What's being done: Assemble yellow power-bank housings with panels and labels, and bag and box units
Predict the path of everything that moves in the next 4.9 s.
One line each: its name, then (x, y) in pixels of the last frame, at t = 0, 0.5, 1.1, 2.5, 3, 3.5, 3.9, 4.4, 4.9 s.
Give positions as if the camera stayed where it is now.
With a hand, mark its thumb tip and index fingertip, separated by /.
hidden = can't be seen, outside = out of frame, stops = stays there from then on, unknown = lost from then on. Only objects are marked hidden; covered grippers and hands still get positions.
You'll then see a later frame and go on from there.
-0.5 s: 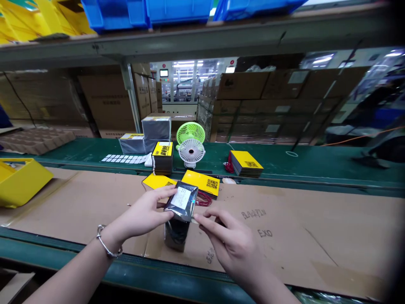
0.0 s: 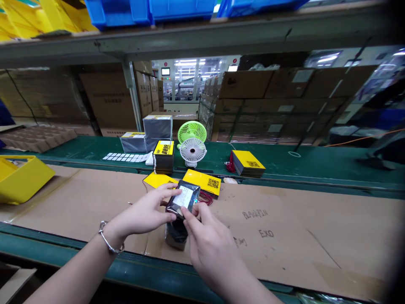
black-handled blade knife: (192, 213) (188, 211) (195, 209) (202, 208) (215, 209) (228, 208) (228, 208) (224, 212) (210, 209)
pack of yellow panels: (180, 214) (181, 214) (182, 216) (185, 217) (187, 218) (188, 220) (185, 218) (188, 214) (189, 214)
left hand: (177, 218)/(183, 190) (186, 226)/(190, 181) (187, 231)/(192, 182) (186, 203)/(192, 198) (185, 197)/(191, 195) (191, 189)/(190, 198) (178, 178)/(175, 185) (186, 177)/(185, 173) (188, 193)/(190, 193)
right hand: (192, 226)/(181, 208) (189, 224)/(180, 206) (198, 220)/(190, 204) (210, 216)/(198, 206) (222, 216)/(210, 206) (233, 211)/(222, 202) (229, 206)/(219, 202) (226, 204)/(218, 206) (213, 206)/(206, 202)

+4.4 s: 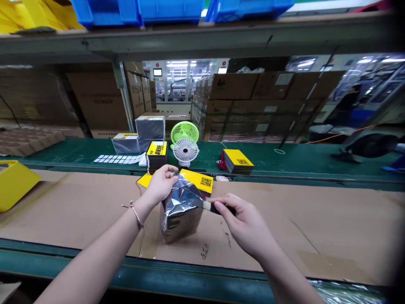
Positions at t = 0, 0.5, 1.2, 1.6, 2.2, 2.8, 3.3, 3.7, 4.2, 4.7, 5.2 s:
black-handled blade knife: (215, 208) (202, 206) (193, 207) (198, 211) (208, 207) (213, 211) (211, 226) (205, 224) (208, 229) (217, 221) (217, 221)
pack of yellow panels: (182, 212) (181, 212) (181, 213) (180, 213) (180, 211) (185, 210) (183, 210) (184, 209) (183, 209) (183, 210) (184, 224)
left hand: (178, 176)/(178, 172) (180, 192)/(183, 192) (179, 191)/(188, 189) (179, 191)/(179, 195) (165, 187)/(167, 188) (183, 208)/(192, 194) (186, 229)/(187, 228) (185, 236)/(187, 233) (180, 235)/(187, 238) (182, 227)/(172, 200) (186, 227)/(177, 210)
right hand: (216, 200)/(209, 202) (204, 203)/(198, 200) (194, 202)/(188, 199) (196, 207)/(189, 201) (205, 204)/(198, 199) (211, 206)/(205, 204) (216, 226)/(211, 222) (208, 224)/(200, 223) (217, 227)/(209, 229) (189, 219)/(188, 210) (204, 217)/(199, 227)

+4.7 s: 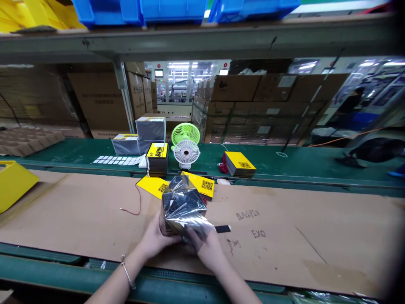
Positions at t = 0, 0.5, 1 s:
pack of yellow panels: (184, 216) (184, 232) (178, 236)
left hand: (183, 236)/(172, 205) (187, 236)/(178, 217) (154, 223)/(168, 229)
right hand: (190, 227)/(189, 216) (206, 224)/(200, 234) (208, 229)/(203, 239)

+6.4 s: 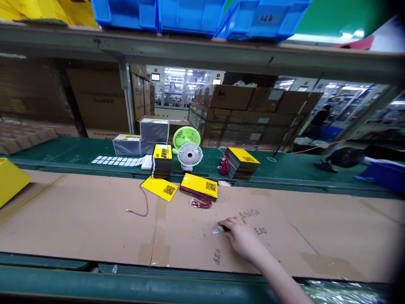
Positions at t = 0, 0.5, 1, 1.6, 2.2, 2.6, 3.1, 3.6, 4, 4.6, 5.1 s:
black-handled blade knife: (222, 229) (226, 227) (236, 226) (250, 204) (231, 212) (224, 216) (213, 214) (223, 216) (230, 220) (232, 214) (228, 214)
plastic-wrapped pack of panels: hidden hidden hidden (213, 214) (202, 213) (203, 211) (201, 212) (204, 218) (207, 222) stops
right hand: (229, 233)/(219, 224) (232, 230)/(227, 231) (235, 229)/(231, 227) (250, 202)/(239, 198) (233, 212)/(228, 217) (229, 223)/(212, 213) (216, 223)/(201, 210) (229, 226)/(213, 214) (233, 229)/(218, 215) (237, 219)/(225, 211) (233, 220)/(221, 211)

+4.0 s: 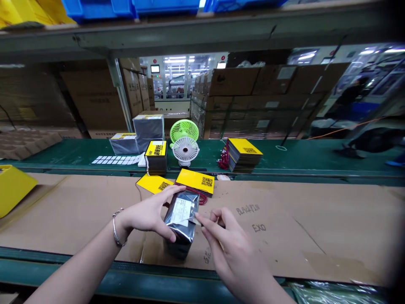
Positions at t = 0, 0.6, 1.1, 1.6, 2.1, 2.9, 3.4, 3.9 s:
black-handled blade knife: (202, 222) (203, 217) (199, 217) (205, 215) (224, 216) (207, 227) (221, 233) (220, 224)
left hand: (177, 243)/(186, 186) (183, 218)/(188, 197) (174, 212)/(184, 208) (175, 201)/(177, 207) (174, 178)/(172, 183) (181, 239)/(184, 239) (164, 243)/(178, 247) (186, 239)/(176, 210)
right hand: (208, 232)/(193, 216) (210, 222)/(199, 213) (207, 222)/(195, 213) (212, 222)/(201, 210) (224, 211)/(219, 213) (213, 225)/(208, 229) (219, 227)/(216, 221) (188, 224)/(188, 211)

